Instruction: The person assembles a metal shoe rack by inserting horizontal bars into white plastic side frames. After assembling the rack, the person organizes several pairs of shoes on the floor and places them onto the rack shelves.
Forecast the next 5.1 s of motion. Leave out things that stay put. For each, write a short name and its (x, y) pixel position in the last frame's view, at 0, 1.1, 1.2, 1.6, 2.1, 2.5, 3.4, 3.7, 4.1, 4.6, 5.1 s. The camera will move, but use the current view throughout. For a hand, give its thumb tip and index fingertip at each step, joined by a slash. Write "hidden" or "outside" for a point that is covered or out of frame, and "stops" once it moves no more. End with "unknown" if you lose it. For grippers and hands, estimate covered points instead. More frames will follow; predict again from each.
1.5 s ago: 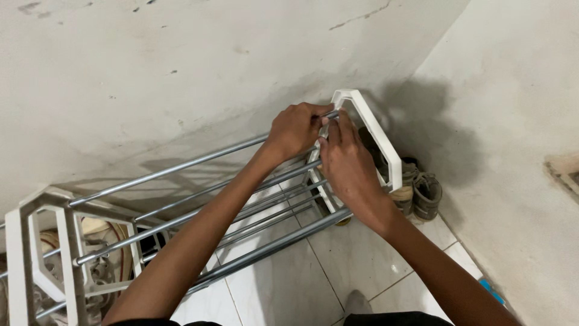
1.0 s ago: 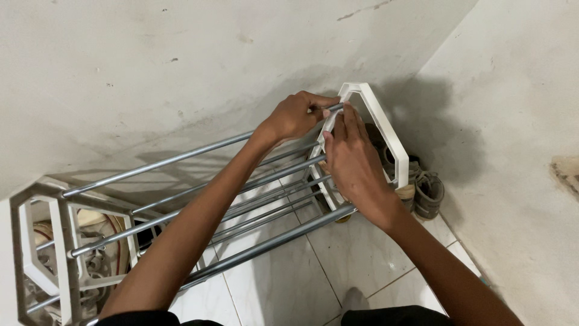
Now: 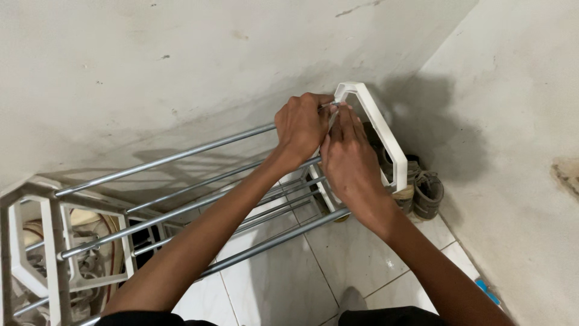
white plastic rack side frame: (368, 145) (372, 148) (374, 147) (373, 148) (374, 147) (371, 148) (372, 149) (371, 147) (372, 148) (369, 151) (355, 164)
left hand: (333, 106)/(333, 101) (326, 108)/(339, 99) (325, 108)/(339, 98) (316, 119)/(317, 112) (317, 112)/(305, 120) (310, 123)/(304, 117) (320, 127)/(306, 120) (321, 119)/(304, 122) (314, 124)/(303, 119) (312, 129)/(301, 124) (299, 167)/(286, 130)
right hand: (329, 137)/(339, 115) (327, 138)/(343, 120) (327, 137)/(343, 119) (326, 138)/(342, 118) (323, 140)/(340, 131) (322, 142)/(334, 128) (314, 140)/(324, 141) (313, 136)/(324, 137) (313, 138)/(323, 140) (312, 138)/(323, 134) (307, 153)/(313, 144)

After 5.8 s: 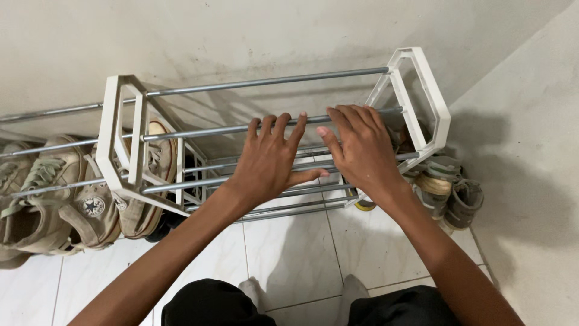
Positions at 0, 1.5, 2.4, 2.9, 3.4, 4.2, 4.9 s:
olive green sneaker: (412, 163) (412, 163) (412, 163) (412, 163) (412, 163) (412, 163) (426, 163)
olive green sneaker: (437, 168) (437, 168) (437, 168) (437, 168) (437, 168) (437, 168) (477, 161)
left hand: (325, 176)/(299, 115) (322, 166)/(316, 136) (409, 213)/(420, 189) (441, 217)/(447, 199) (431, 196)/(442, 166) (420, 189)/(432, 161) (424, 205)/(437, 182)
right hand: (320, 131)/(331, 111) (321, 137)/(327, 122) (415, 211)/(428, 196) (449, 226)/(465, 215) (454, 204)/(473, 187) (453, 189)/(480, 160) (450, 197)/(465, 179)

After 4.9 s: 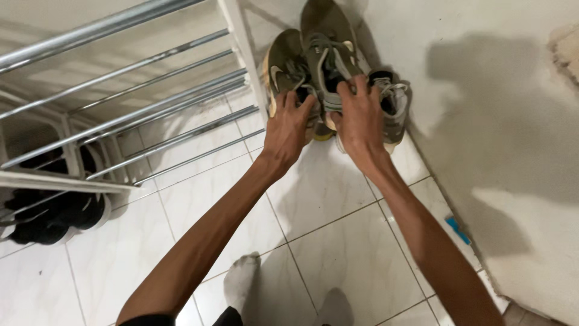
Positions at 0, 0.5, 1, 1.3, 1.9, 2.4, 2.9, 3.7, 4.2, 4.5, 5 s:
olive green sneaker: (289, 77) (290, 105) (277, 141) (258, 159) (184, 182) (146, 206) (150, 217) (118, 198) (103, 190) (95, 190) (94, 187)
olive green sneaker: (331, 56) (329, 134) (301, 196) (277, 209) (200, 217) (160, 229) (163, 224) (149, 187) (137, 174) stops
left hand: (307, 131)/(312, 100) (283, 173)/(287, 156) (262, 217)/(267, 198) (244, 234)/(247, 216) (183, 253)/(178, 237) (150, 272)/(138, 260) (158, 275)/(155, 261) (133, 240)/(127, 225) (115, 224)/(111, 210) (106, 222)/(100, 210) (126, 209)/(108, 191)
right hand: (331, 116)/(340, 90) (304, 170)/(322, 150) (297, 225)/(307, 207) (283, 243)/(287, 223) (228, 254)/(228, 237) (193, 269)/(192, 253) (191, 268)/(188, 253) (172, 224)/(166, 213) (156, 205)/(146, 198) (153, 203)/(137, 197) (150, 209)/(145, 189)

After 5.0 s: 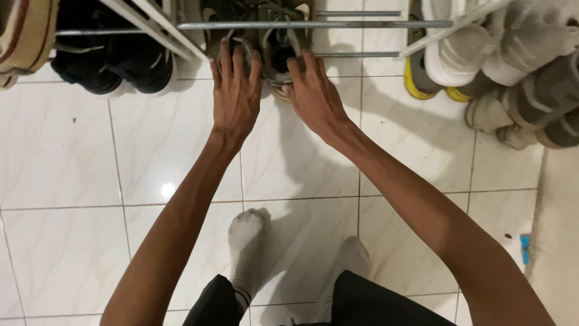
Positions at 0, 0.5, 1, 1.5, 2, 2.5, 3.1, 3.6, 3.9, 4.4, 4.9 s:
olive green sneaker: (233, 38) (255, 58) stops
olive green sneaker: (286, 38) (305, 53) stops
white sneaker: (457, 45) (457, 45) (457, 45) (457, 45) (457, 45) (457, 45) (508, 11) (513, 52) (515, 61) (530, 71) (489, 116)
white sneaker: (520, 43) (520, 43) (520, 43) (520, 43) (520, 43) (520, 43) (574, 23) outside outside outside (559, 144)
left hand: (258, 79)/(254, 49) (359, 90)/(360, 56) (465, 109)/(489, 77) (535, 104)/(566, 65) (492, 79)/(498, 26) (477, 89)/(497, 33) (476, 86)/(515, 49) (481, 108)/(528, 71) (479, 121)/(526, 85) (480, 143)/(526, 110) (440, 182)/(480, 160)
right hand: (286, 89)/(293, 63) (372, 88)/(377, 74) (499, 111)/(507, 106) (568, 113)/outside (527, 68)/(577, 32) (526, 65)/(570, 21) (512, 92)/(541, 72) (520, 135)/(571, 112) (515, 140)/(562, 115) (506, 154)/(544, 137) (463, 194)/(497, 180)

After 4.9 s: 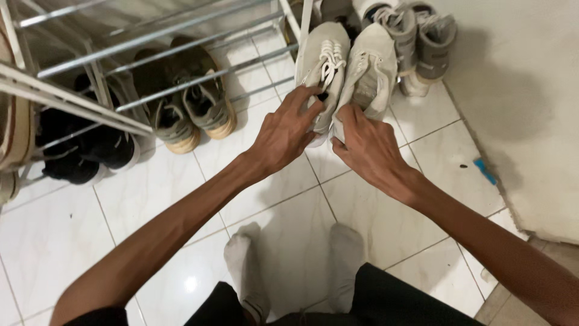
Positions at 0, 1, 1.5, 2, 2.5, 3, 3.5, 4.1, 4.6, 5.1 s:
white sneaker: (322, 77) (201, 111) (129, 110) (110, 103) (175, 74) (202, 53) (204, 55) (223, 49) stops
white sneaker: (369, 77) (246, 101) (171, 91) (152, 82) (221, 56) (250, 40) (253, 43) (267, 44) stops
left hand: (314, 138)/(322, 108) (219, 158)/(217, 133) (158, 149)/(144, 125) (140, 140)/(122, 115) (201, 112)/(192, 87) (233, 96)/(227, 69) (235, 95)/(219, 59) (290, 81)/(290, 51) (362, 77)/(371, 43) (401, 57)/(389, 19)
right hand: (334, 140)/(345, 118) (246, 155)/(246, 134) (183, 139)/(172, 118) (162, 130)/(152, 110) (221, 100)/(217, 77) (249, 82)/(246, 60) (252, 82)/(247, 55) (307, 77)/(308, 55) (379, 72)/(386, 50) (404, 72)/(428, 39)

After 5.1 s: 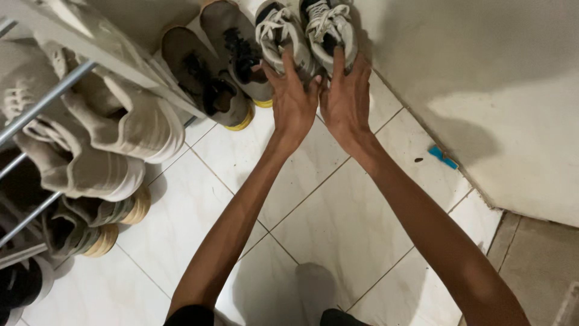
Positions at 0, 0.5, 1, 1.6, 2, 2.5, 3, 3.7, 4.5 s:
grey Nike sneaker: (282, 43) (273, 50) (286, 55) (269, 114) (238, 156) (225, 191) (181, 255) outside (54, 314)
grey Nike sneaker: (330, 34) (318, 40) (330, 54) (317, 128) (282, 166) (262, 209) (211, 264) outside (93, 288)
left hand: (316, 77)/(286, 41) (304, 86)/(283, 64) (299, 97)/(286, 73) (281, 155)/(267, 125) (249, 193)/(231, 156) (232, 230)/(216, 194) (192, 284)/(166, 251) outside outside
right hand: (326, 88)/(340, 48) (330, 92)/(325, 70) (335, 101)/(338, 74) (307, 162)/(312, 143) (273, 190)/(276, 170) (256, 224)/(258, 196) (212, 274)/(202, 244) outside (135, 296)/(130, 296)

